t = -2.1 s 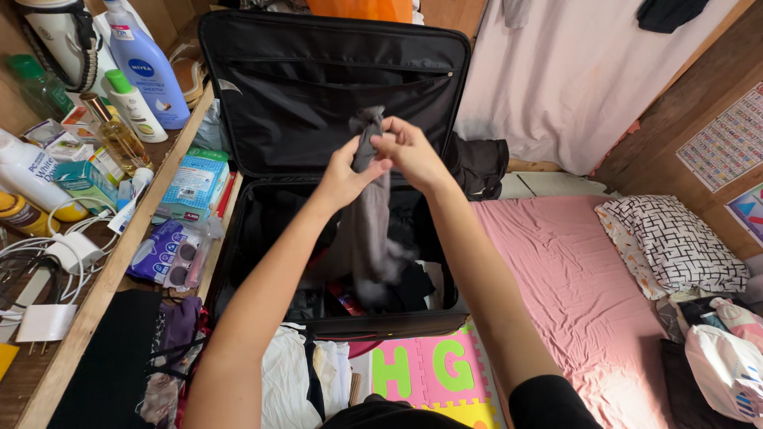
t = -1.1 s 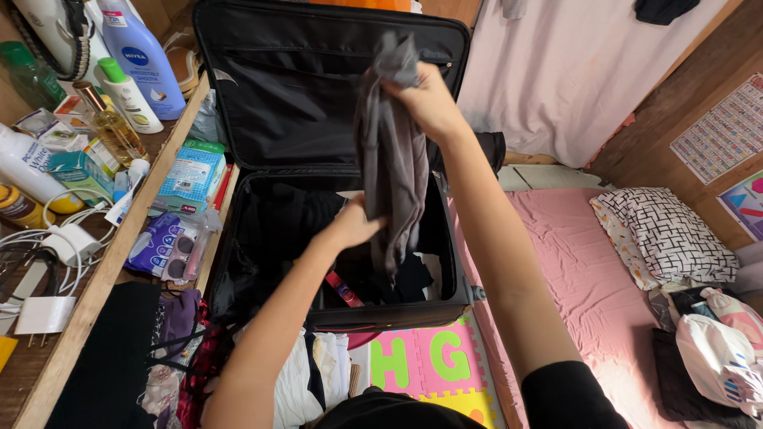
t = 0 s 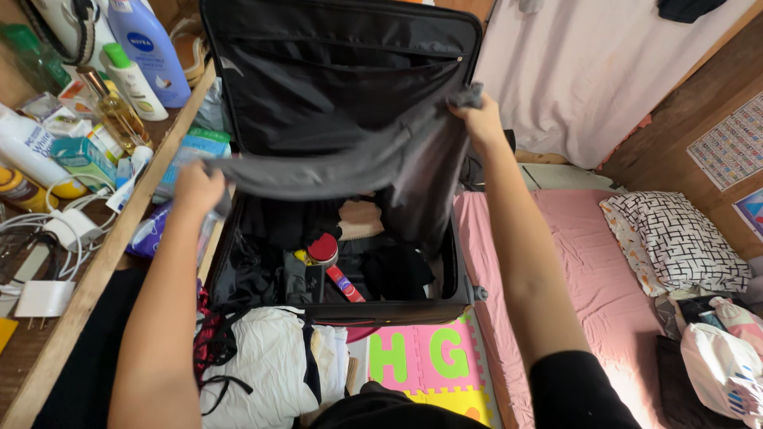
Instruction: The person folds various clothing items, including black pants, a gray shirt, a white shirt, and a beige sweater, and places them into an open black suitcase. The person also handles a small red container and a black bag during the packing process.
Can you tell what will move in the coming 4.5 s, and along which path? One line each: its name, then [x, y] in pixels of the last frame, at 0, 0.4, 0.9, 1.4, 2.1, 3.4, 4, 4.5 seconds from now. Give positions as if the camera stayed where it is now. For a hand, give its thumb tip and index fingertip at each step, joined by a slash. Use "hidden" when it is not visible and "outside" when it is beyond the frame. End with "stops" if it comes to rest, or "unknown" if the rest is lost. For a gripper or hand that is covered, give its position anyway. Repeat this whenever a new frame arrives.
gray shirt: [376, 164] [335, 173] [365, 249] [406, 239] [392, 188] [286, 227] [191, 285] [203, 351]
left hand: [215, 169]/[203, 165] [191, 218]/[177, 207] [255, 222]/[253, 210] [379, 248]/[389, 244] [355, 232]/[362, 227] [304, 232]/[320, 228] [236, 251]/[265, 240] [187, 366]/[180, 344]
right hand: [456, 106]/[458, 95] [455, 182]/[454, 177] [435, 309]/[424, 299] [420, 257]/[412, 248] [390, 167]/[400, 153] [323, 229]/[324, 203] [315, 223]/[305, 230] [269, 289]/[260, 296]

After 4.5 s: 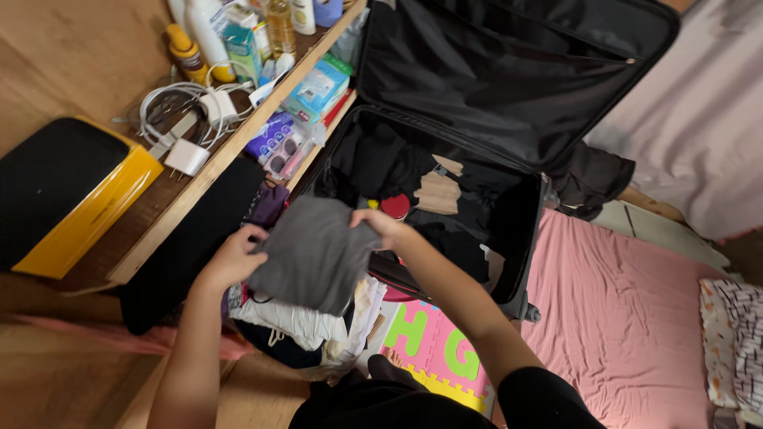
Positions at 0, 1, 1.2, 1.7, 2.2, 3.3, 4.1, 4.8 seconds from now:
gray shirt: [312, 253] [321, 261] [335, 250] [338, 305] stops
black shirt: [455, 250] [463, 247] [464, 246] [486, 188] [524, 176] [579, 235] [525, 191] [543, 185]
left hand: [267, 256]/[267, 236] [320, 296]/[315, 252] [331, 286]/[321, 240] [445, 206]/[439, 162] [511, 116]/[504, 109] [457, 181]/[439, 135] [456, 151]/[469, 120] [460, 117]/[450, 103]
right hand: [351, 224]/[341, 226] [455, 266]/[498, 249] [456, 269]/[486, 260] [494, 187]/[484, 178] [543, 133]/[534, 125] [552, 151]/[557, 152] [524, 193]/[531, 188] [561, 151]/[563, 145]

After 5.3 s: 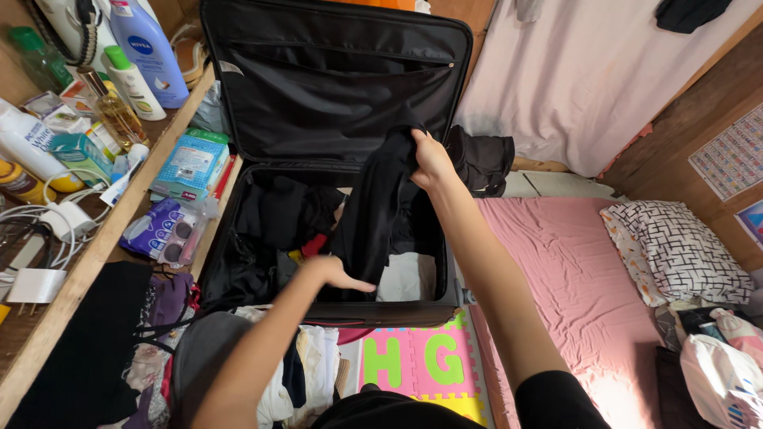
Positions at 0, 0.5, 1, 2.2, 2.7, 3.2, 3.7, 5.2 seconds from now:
black shirt: [376, 209] [384, 193] [334, 224] [329, 228] [324, 204] [332, 209] [343, 224] [362, 220]
left hand: [371, 282]/[325, 254] [365, 239]/[342, 220] [267, 180]/[261, 176] [223, 206]/[221, 188] [203, 176]/[201, 170] [210, 168]/[211, 165] [266, 178]/[273, 180] [335, 207]/[332, 175]
right hand: [414, 130]/[401, 127] [434, 115]/[423, 110] [417, 196]/[407, 183] [420, 199]/[416, 187] [435, 157]/[428, 156] [444, 151]/[438, 150] [415, 166]/[410, 175] [368, 169]/[356, 170]

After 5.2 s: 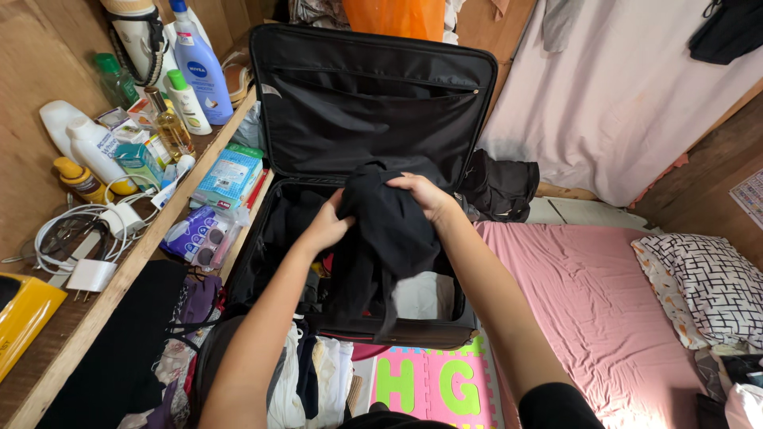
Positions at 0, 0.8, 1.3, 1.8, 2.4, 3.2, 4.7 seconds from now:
black shirt: [381, 232] [340, 211] [306, 224] [231, 331] [225, 359] [260, 340] [260, 340]
white turtleneck shirt: [423, 296] [423, 296] [423, 296] [423, 296] [423, 296] [418, 283] [398, 214]
left hand: [356, 218]/[355, 188] [333, 200]/[339, 196] [316, 244]/[330, 247] [205, 322]/[181, 308] [262, 352]/[210, 329] [360, 298]/[362, 281] [371, 192]/[362, 176]
right hand: [389, 183]/[378, 183] [405, 186]/[404, 203] [344, 223]/[337, 210] [256, 292]/[241, 287] [242, 346]/[223, 318] [415, 307]/[420, 309] [425, 167]/[422, 152]

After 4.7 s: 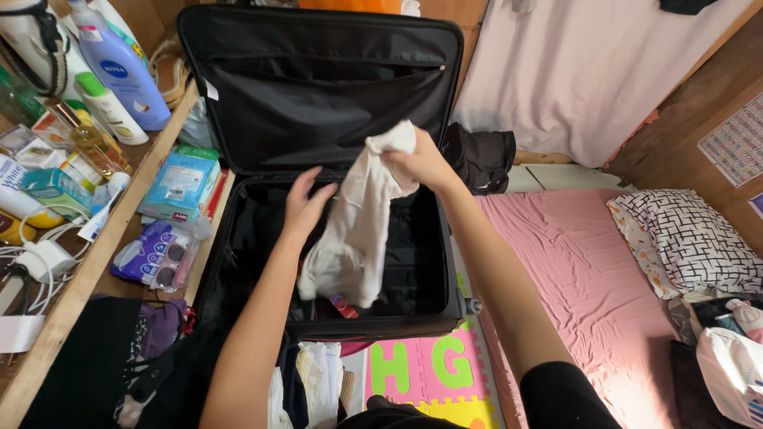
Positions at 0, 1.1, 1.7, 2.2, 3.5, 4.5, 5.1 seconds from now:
white turtleneck shirt: [358, 220] [346, 204] [334, 197] [337, 204] [325, 256] [374, 192] [368, 179]
left hand: [332, 188]/[320, 171] [317, 131]/[324, 129] [250, 155]/[244, 145] [247, 135]/[240, 132] [335, 181]/[342, 156] [349, 206]/[341, 180] [324, 217]/[322, 203]
right hand: [386, 157]/[381, 140] [379, 124]/[374, 125] [414, 120]/[415, 116] [434, 113]/[432, 102] [339, 191]/[330, 168] [358, 145]/[349, 102] [353, 110]/[356, 79]

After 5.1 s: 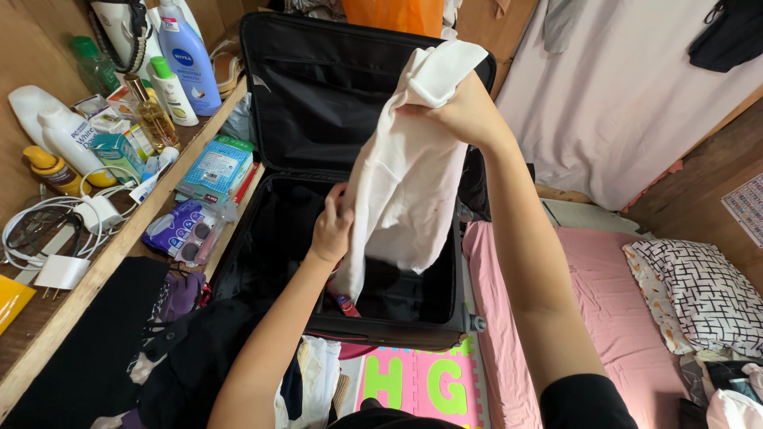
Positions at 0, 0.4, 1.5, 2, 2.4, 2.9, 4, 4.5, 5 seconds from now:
white turtleneck shirt: [405, 173] [408, 173] [337, 183] [357, 270] [377, 257] [375, 263] [300, 255] [203, 345] [199, 382]
left hand: [354, 211]/[355, 197] [340, 249]/[341, 244] [189, 219]/[182, 217] [229, 261]/[228, 242] [335, 205]/[335, 203] [382, 290]/[378, 288] [256, 253]/[284, 239] [106, 386]/[103, 380] [240, 343]/[190, 319]
right hand: [402, 113]/[409, 88] [414, 78]/[421, 66] [450, 167]/[447, 154] [431, 289]/[431, 279] [427, 285]/[428, 283] [385, 271]/[401, 244] [342, 221]/[329, 228] [240, 291]/[228, 299] [220, 321]/[222, 311]

